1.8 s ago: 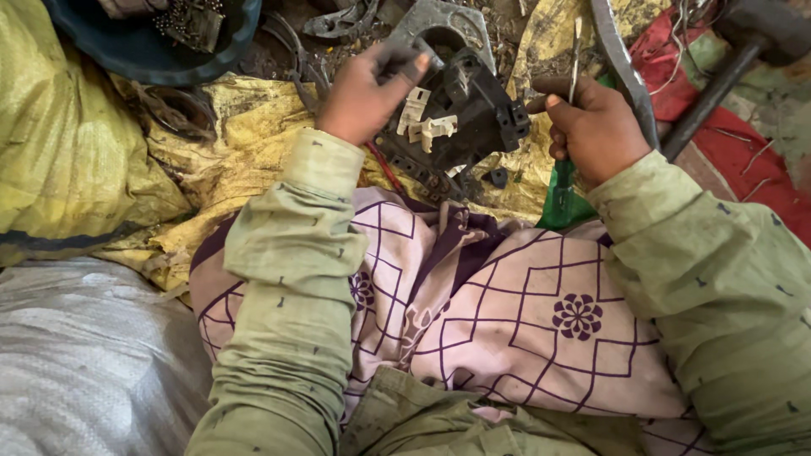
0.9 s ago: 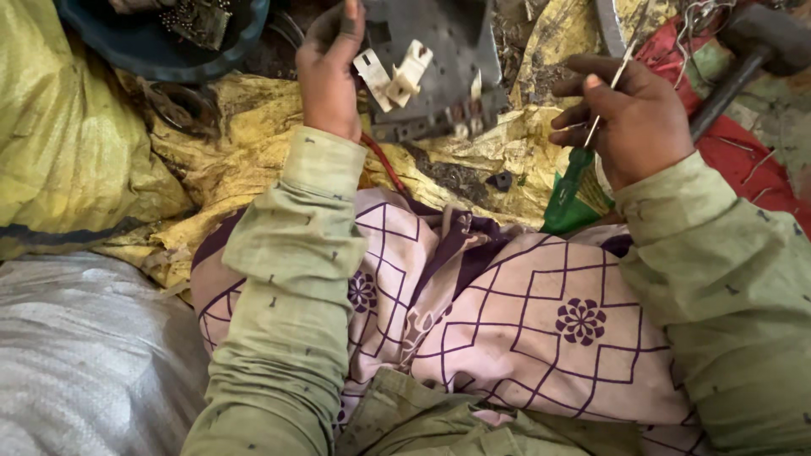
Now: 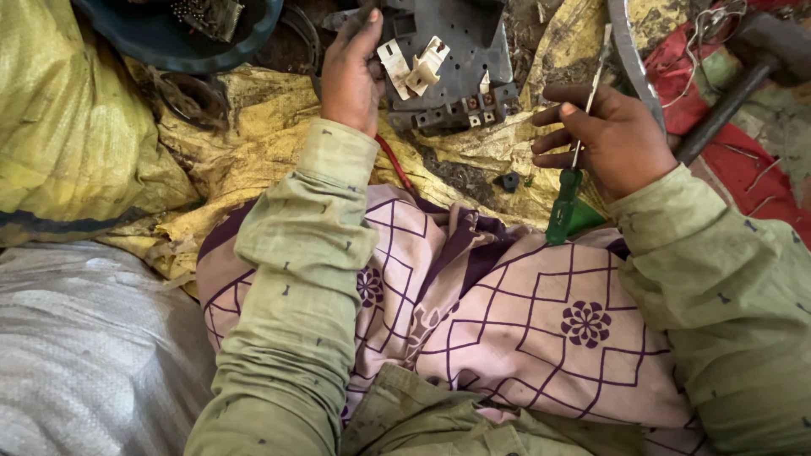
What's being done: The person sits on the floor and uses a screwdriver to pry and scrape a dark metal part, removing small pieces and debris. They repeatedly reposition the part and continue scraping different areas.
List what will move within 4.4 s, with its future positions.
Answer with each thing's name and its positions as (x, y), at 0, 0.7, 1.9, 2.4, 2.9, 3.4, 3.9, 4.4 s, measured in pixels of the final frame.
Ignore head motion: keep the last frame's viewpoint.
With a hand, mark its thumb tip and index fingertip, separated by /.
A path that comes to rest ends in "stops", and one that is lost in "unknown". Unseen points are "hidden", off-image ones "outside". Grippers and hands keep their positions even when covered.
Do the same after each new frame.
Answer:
dark metal plate with white clips: (446, 57) (446, 54) (424, 23) (424, 57) (428, 63) (409, 42) (426, 55) (410, 69)
green-handled screwdriver: (579, 146) (576, 149) (568, 152) (569, 150) (568, 151) (618, 100) (574, 65) (502, 125)
left hand: (373, 20)/(379, 4) (396, 31)/(378, 0) (413, 49)/outside (337, 10)/outside (346, 16)/outside (319, 0)/outside (354, 9)/outside outside/(371, 20)
right hand: (567, 108)/(548, 94) (561, 111)/(543, 97) (555, 112)/(536, 97) (556, 111)/(536, 96) (555, 116)/(536, 102) (600, 82)/(587, 83) (568, 118)/(579, 59) (527, 171)/(519, 124)

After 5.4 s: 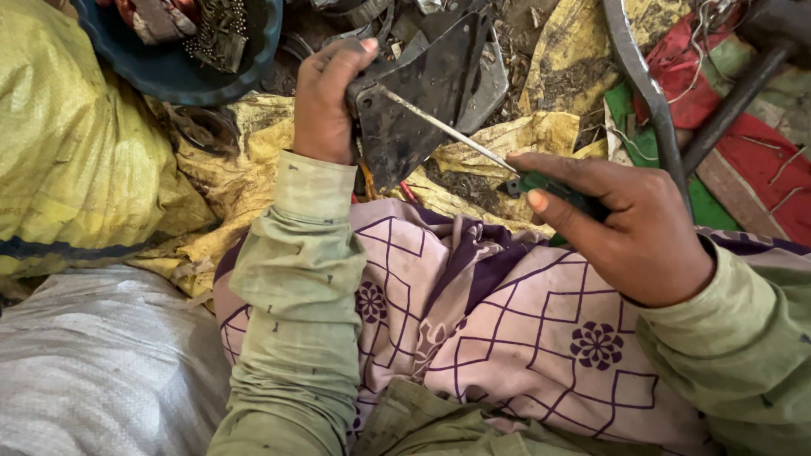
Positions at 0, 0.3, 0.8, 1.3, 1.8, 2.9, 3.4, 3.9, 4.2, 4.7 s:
dark metal plate with white clips: (416, 99) (419, 101) (425, 105) (419, 103) (422, 103) (428, 90) (437, 82) (440, 75) stops
green-handled screwdriver: (498, 161) (498, 173) (507, 183) (506, 182) (505, 177) (536, 142) (559, 136) stops
left hand: (359, 47)/(374, 61) (367, 51)/(378, 68) (379, 57)/(390, 80) (369, 55)/(378, 70) (365, 61)/(366, 54) (369, 46)/(363, 38) (385, 15)/(397, 32) (390, 9)/(399, 36) (389, 12)/(401, 30) (390, 11)/(401, 28)
right hand: (535, 204)/(524, 160) (541, 196)/(507, 166) (538, 211)/(522, 174) (571, 175)/(530, 177) (533, 214)/(529, 172) (586, 187)/(600, 141) (618, 157)/(618, 136) (617, 173)/(592, 146) (618, 168)/(591, 141) (618, 162)/(588, 144)

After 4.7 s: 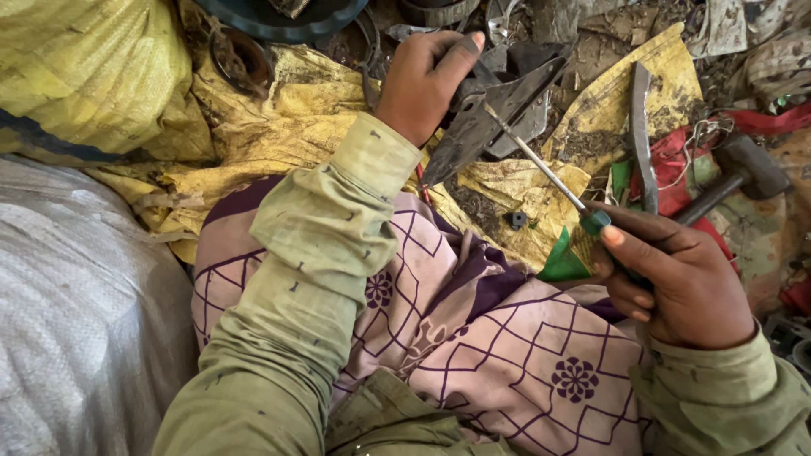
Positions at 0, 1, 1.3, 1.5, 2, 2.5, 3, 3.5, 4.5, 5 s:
green-handled screwdriver: (573, 199) (586, 188) (581, 192) (593, 187) (602, 176) (576, 185) (599, 182) (583, 186) (573, 190) (574, 184)
left hand: (479, 42)/(473, 59) (474, 37)/(457, 70) (472, 39)/(464, 62) (474, 38)/(462, 58) (467, 37)/(450, 66) (468, 38)/(454, 61) (465, 41)/(452, 61) (463, 39)/(448, 61) (459, 35)/(447, 52) (463, 37)/(450, 54)
right hand: (618, 234)/(593, 212) (658, 225)/(614, 208) (616, 247)/(641, 216) (709, 226)/(655, 197) (664, 234)/(669, 202) (637, 224)/(623, 212) (698, 224)/(660, 199) (677, 212)/(653, 189) (633, 232)/(640, 208) (626, 229)/(632, 230)

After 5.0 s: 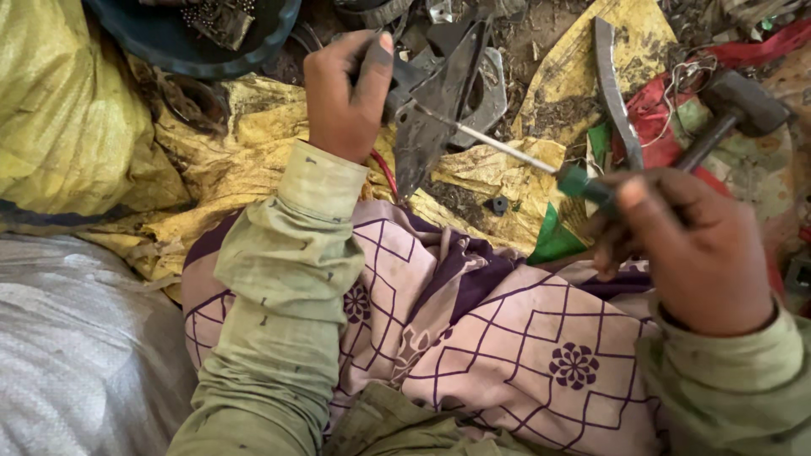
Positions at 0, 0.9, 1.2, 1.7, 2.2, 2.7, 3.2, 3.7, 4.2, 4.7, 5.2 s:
dark metal plate with white clips: (440, 99) (538, 54) (537, 62) (537, 62) (530, 88) (530, 84) (430, 82) (436, 85) (421, 106) (441, 97) (447, 104)
green-handled screwdriver: (540, 166) (590, 123) (636, 102) (658, 80) (646, 82) (676, 80) (640, 94) (591, 102) (517, 149) (516, 160) (532, 162)
black terminal block strip: hidden (388, 113) (392, 112) (377, 123) (362, 134) (362, 134) hidden hidden hidden hidden hidden
left hand: (390, 39)/(387, 56) (378, 41)/(399, 73) (375, 33)/(403, 53) (412, 96)/(385, 59) (491, 169)/(503, 132) (513, 114)/(507, 78) (369, 29)/(371, 45) (404, 37)/(384, 40) (402, 54)/(380, 52) (414, 84)/(405, 27) (409, 90)/(372, 67)
right hand: (601, 205)/(609, 204) (572, 168)/(568, 140) (603, 146)/(602, 115) (618, 91)/(626, 86) (614, 92)/(616, 91) (643, 86)/(643, 83) (613, 106)/(616, 93) (588, 134)/(587, 91) (534, 192)/(522, 144) (531, 197)/(524, 160) (546, 191)/(543, 160)

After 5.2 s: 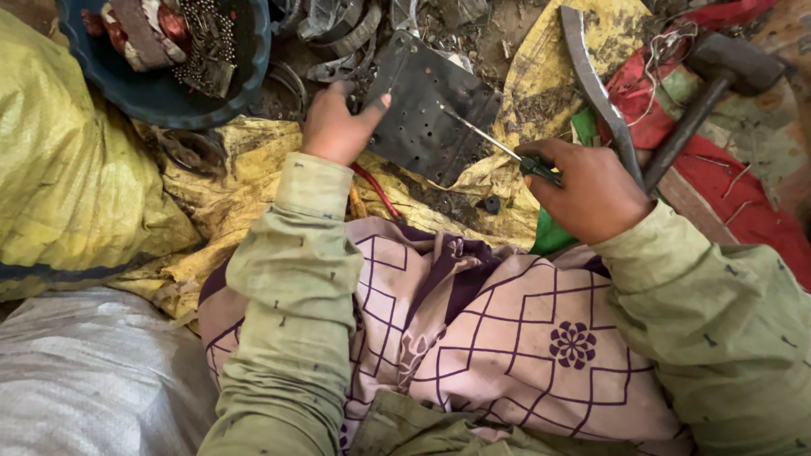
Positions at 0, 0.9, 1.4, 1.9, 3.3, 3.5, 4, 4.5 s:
dark metal plate with white clips: (426, 109) (417, 69) (402, 43) (400, 66) (409, 70) stops
green-handled screwdriver: (512, 153) (495, 143) (549, 112) (511, 132) (474, 168) stops
left hand: (388, 101)/(350, 85) (283, 47)/(342, 53) (314, 76)/(274, 42) (304, 41)/(353, 63) (313, 58)/(370, 72) stops
right hand: (529, 181)/(524, 150) (496, 155)/(511, 134) (524, 145)/(553, 96) (529, 169)/(527, 133) (496, 198)/(494, 158) stops

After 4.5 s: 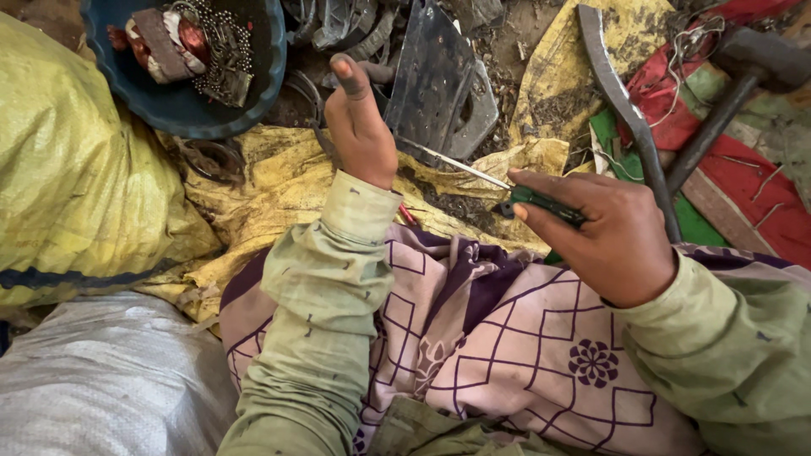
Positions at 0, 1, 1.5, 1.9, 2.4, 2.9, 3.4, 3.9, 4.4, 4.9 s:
green-handled screwdriver: (498, 182) (497, 183) (491, 200) (497, 208) (504, 194) (482, 205) (492, 197) (481, 195) (492, 180) (500, 177)
left hand: (337, 74)/(391, 80) (339, 73)/(391, 81) (370, 58)/(385, 79) (381, 75)/(389, 74) (370, 77)/(382, 86) (362, 78)/(377, 90) (367, 77)/(378, 97) (350, 70)/(367, 86) (352, 72)/(378, 82) (341, 79)/(358, 73)
right hand: (521, 214)/(519, 173) (524, 214)/(522, 174) (522, 227)/(494, 199) (506, 229)/(491, 195) (502, 218)/(505, 166) (508, 231)/(497, 213) (529, 236)/(513, 186) (496, 220)/(475, 207) (528, 198)/(517, 222) (530, 202)/(532, 171)

